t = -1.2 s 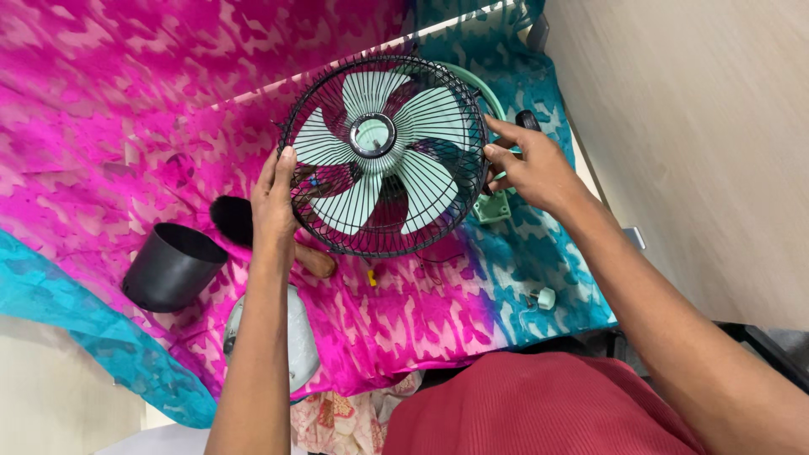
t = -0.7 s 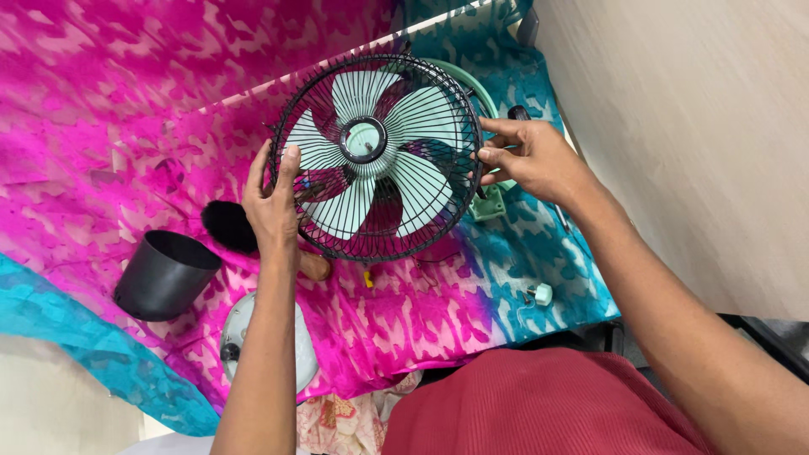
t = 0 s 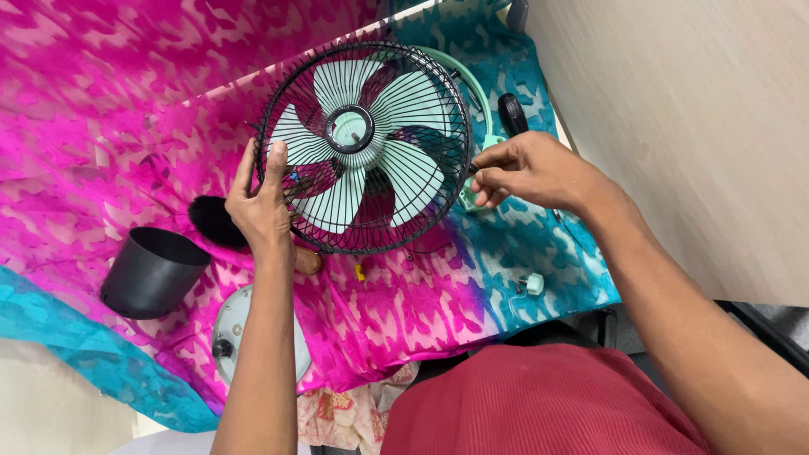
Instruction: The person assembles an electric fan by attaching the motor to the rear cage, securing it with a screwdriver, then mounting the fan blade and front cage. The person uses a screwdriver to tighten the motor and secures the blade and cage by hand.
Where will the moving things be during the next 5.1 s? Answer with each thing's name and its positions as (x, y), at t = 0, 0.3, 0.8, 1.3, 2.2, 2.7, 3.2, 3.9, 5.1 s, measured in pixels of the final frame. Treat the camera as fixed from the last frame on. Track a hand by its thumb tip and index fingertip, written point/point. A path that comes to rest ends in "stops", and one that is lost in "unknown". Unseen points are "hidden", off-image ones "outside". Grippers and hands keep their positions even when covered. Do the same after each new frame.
electric fan with black wire cage and mint green blades: (363, 147) (362, 149) (361, 145) (366, 146) (370, 155) (380, 165) (378, 165) (356, 143) (349, 143)
left hand: (279, 149)/(252, 138) (281, 151)/(255, 140) (282, 150)/(240, 151) (293, 161)/(256, 149) (287, 163)/(259, 128) (288, 167)/(263, 127) (286, 170)/(252, 134) (263, 253)/(275, 230) (348, 182)/(252, 208)
right hand: (480, 175)/(472, 162) (475, 176)/(473, 162) (468, 190)/(482, 121) (412, 193)/(480, 108) (407, 108)/(442, 17) (384, 108)/(401, 29) (383, 99)/(419, 37) (374, 86)/(432, 36) (372, 95)/(438, 58)

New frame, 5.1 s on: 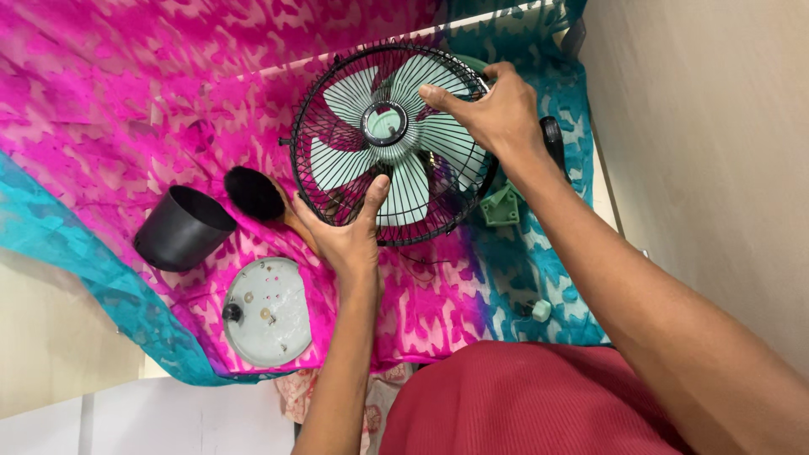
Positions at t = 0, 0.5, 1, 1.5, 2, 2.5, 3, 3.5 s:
left hand: (387, 180)/(285, 187) (373, 179)/(285, 187) (377, 182)/(277, 180) (414, 173)/(347, 124) (413, 174)/(372, 129) (409, 176)/(377, 135) (366, 187)/(303, 147) (360, 202)/(355, 194)
right hand: (426, 99)/(493, 75) (492, 73)/(498, 69) (490, 105)/(519, 72) (423, 130)/(441, 68) (422, 135)/(438, 77) (420, 136)/(434, 81) (458, 105)/(489, 49) (467, 136)/(482, 138)

